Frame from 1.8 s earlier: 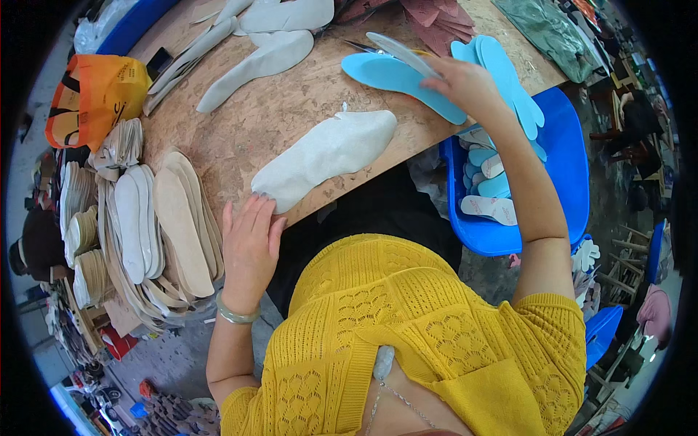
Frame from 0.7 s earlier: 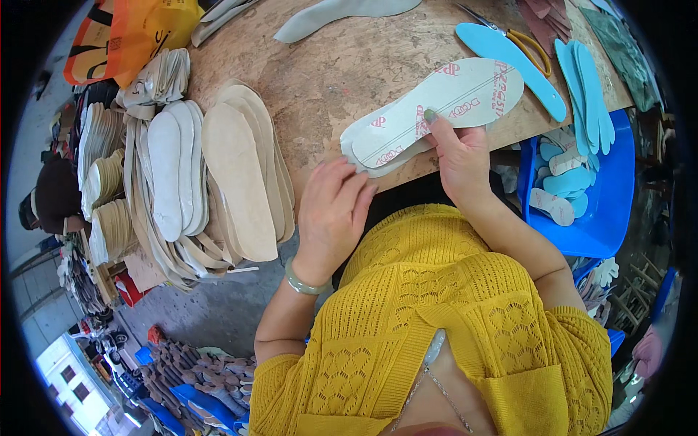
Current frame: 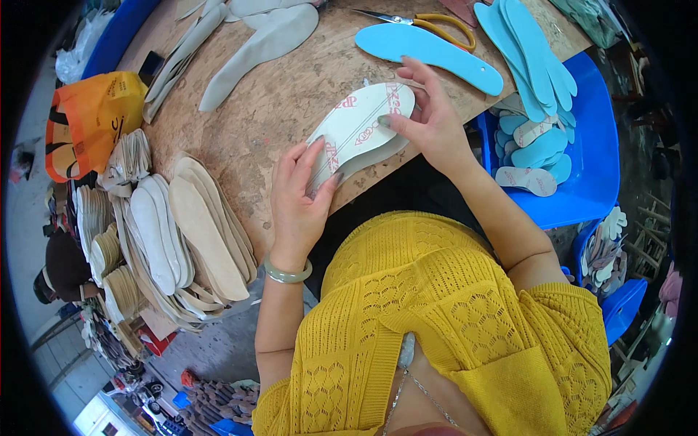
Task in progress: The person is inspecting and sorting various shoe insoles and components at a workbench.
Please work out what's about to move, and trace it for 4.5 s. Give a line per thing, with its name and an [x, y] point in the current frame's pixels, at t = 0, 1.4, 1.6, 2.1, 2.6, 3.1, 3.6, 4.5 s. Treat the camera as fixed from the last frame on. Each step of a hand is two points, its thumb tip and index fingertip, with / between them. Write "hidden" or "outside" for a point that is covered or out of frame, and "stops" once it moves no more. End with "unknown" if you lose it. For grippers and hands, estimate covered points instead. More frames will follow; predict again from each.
blue foam insole with red-printed white back: [358, 129] [383, 120] hidden hidden hidden hidden hidden hidden
beige insole cover with white underside: [371, 159] [377, 116] [340, 111] [341, 135] [345, 135] [357, 142] [356, 146] [269, 154]
left hand: [331, 180]/[320, 142] [362, 156]/[349, 130] [333, 108]/[337, 98] [294, 108]/[306, 115] [289, 117]/[306, 117] [298, 82]/[312, 101] [289, 55]/[304, 72] [224, 180]/[238, 181]
right hand: [387, 119]/[405, 64] [416, 111]/[401, 78] [390, 67]/[376, 41] [355, 90]/[360, 84] [359, 85]/[351, 86] [368, 82]/[362, 84] [332, 52]/[322, 58] [324, 234]/[311, 231]

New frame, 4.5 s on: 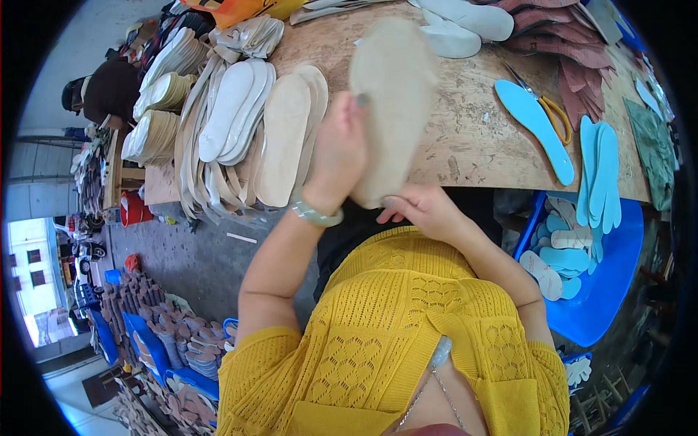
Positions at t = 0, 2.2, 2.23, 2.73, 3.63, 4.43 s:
beige insole cover with white underside: [390, 111] [279, 132] stops
beige insole cover with white underside: [447, 40] [466, 141] [467, 143] [458, 157] [487, 169] hidden
curled white and beige insole cover: hidden [449, 128] [450, 130] [437, 149] [473, 164] hidden
left hand: [353, 99]/[356, 110] [414, 69]/[416, 71] [410, 71]/[412, 74] [368, 93]/[373, 104] [409, 114]/[406, 124] [425, 176]/[416, 184]
right hand: [389, 197]/[376, 190] [480, 151]/[476, 146] [487, 161]/[482, 157] [474, 185]/[462, 174] [409, 168]/[423, 143] [434, 204]/[445, 192]

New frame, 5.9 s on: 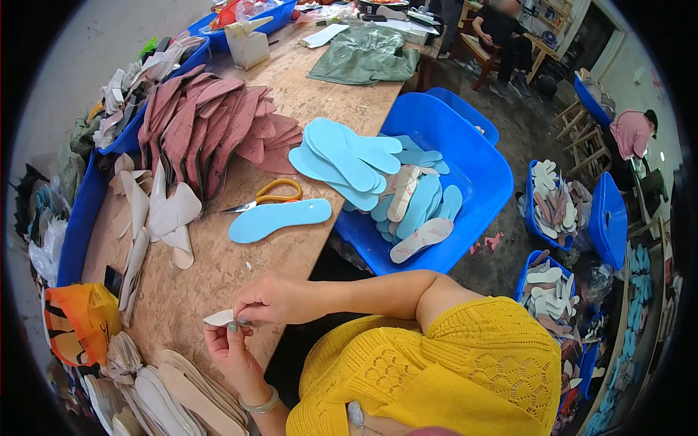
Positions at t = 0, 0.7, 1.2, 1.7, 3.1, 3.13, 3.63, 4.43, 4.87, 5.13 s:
beige insole cover with white underside: [220, 318] [282, 328] [242, 191] [285, 153] [268, 319] [268, 319] [260, 316] [256, 332] stops
curled white and beige insole cover: [218, 318] [276, 328] [202, 228] [190, 267] [188, 277] stops
left hand: [229, 322]/[225, 315] [236, 322]/[232, 321] [174, 253]/[175, 241] [157, 293]/[156, 289] [251, 365]/[245, 355] [254, 367]/[247, 356] [267, 369]/[249, 357] [306, 309]/[276, 288] [313, 309]/[278, 284] [311, 315]/[278, 289]
right hand: [245, 323]/[244, 320] [247, 321]/[244, 319] [275, 169]/[260, 168] [313, 129]/[300, 115] [310, 288]/[296, 293] [311, 288]/[297, 293] [298, 279]/[280, 270] [262, 274]/[255, 270] [269, 261]/[257, 256] [281, 312]/[262, 291]

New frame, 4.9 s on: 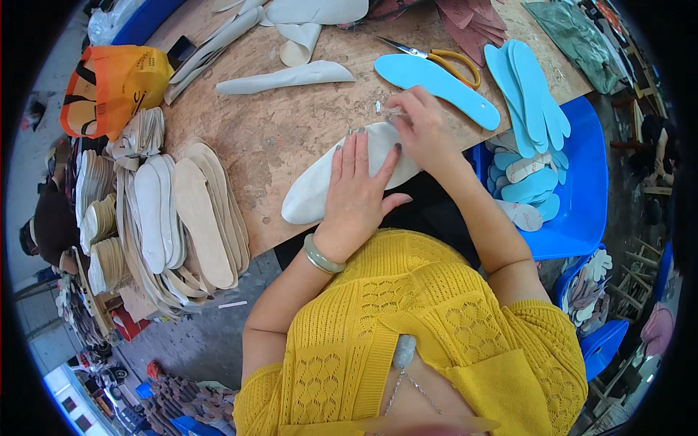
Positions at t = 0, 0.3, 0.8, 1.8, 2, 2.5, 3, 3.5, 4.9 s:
beige insole cover with white underside: [327, 180] [326, 177] [349, 158] [341, 165] [341, 165] [341, 165] [341, 165] [341, 165] [359, 155]
blue foam insole with red-printed white back: [438, 85] [438, 85] [438, 85] [467, 20] [366, 106] [357, 145] [364, 141] [370, 139] hidden
left hand: [404, 197]/[392, 148] [397, 203]/[387, 152] [334, 234]/[319, 197] [326, 229]/[311, 202] [323, 231]/[307, 206] [321, 232]/[309, 207] [353, 177]/[337, 143] [344, 176]/[333, 144] [352, 133]/[356, 126]
right hand: [400, 119]/[394, 105] [375, 178]/[373, 142] [388, 153]/[382, 124] [493, 39]/[495, 19] [434, 94]/[448, 47] [397, 142]/[411, 98] [392, 142]/[401, 102] [397, 143]/[415, 92] [388, 105]/[384, 96]

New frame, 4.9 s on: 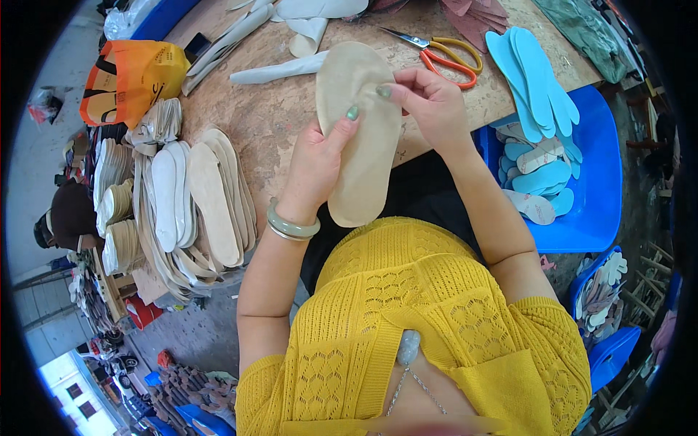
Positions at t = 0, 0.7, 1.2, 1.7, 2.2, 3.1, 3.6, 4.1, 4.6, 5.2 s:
beige insole cover with white underside: [360, 133] [365, 147] [362, 145] [372, 151] [369, 147] [383, 126] [382, 123] [382, 106] [365, 81] [362, 71]
left hand: [354, 113]/[359, 109] [338, 119]/[352, 139] [337, 77]/[343, 77] [360, 90]/[362, 81] [325, 70]/[337, 82] [319, 64]/[336, 68] [345, 57]/[359, 69] [335, 27]/[346, 42] [305, 7]/[324, 24] [348, 71]/[363, 72]
right hand: [388, 87]/[385, 79] [362, 78]/[361, 75] [364, 68]/[353, 71] [361, 70]/[354, 62] [353, 72]/[348, 64] [390, 71]/[380, 70] [378, 76]/[378, 61] [382, 44]/[378, 46] [387, 141]/[380, 132] [394, 129]/[384, 134]

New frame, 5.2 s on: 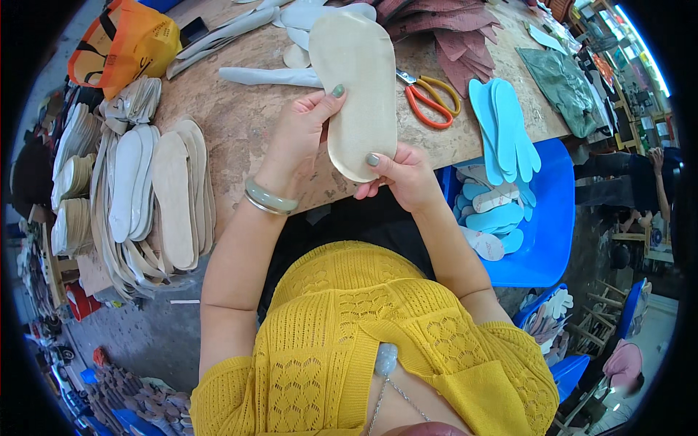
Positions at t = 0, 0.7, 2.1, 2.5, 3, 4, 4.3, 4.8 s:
beige insole cover with white underside: [358, 96] [334, 134] [175, 182] stops
white insole cover with beige back: [226, 34] [226, 34] [226, 34] [246, 30] [276, 71] [351, 178] [365, 146] [338, 139]
curled white insole cover: hidden hidden [227, 26] [227, 26] [277, 41] [258, 66] stops
left hand: [341, 93]/[353, 97] [293, 85]/[314, 87] [201, 87]/[197, 66] [223, 32]/[226, 33] [290, 83]/[291, 79] [371, 137]/[365, 126] [365, 145]/[365, 127] [293, 159]/[288, 129]
right hand: [371, 156]/[359, 160] [351, 90]/[348, 82] [348, 130]/[341, 125] [340, 145]/[333, 140] [336, 145]/[329, 137] [388, 124]/[385, 99] [416, 113]/[413, 103] [423, 139]/[418, 133]

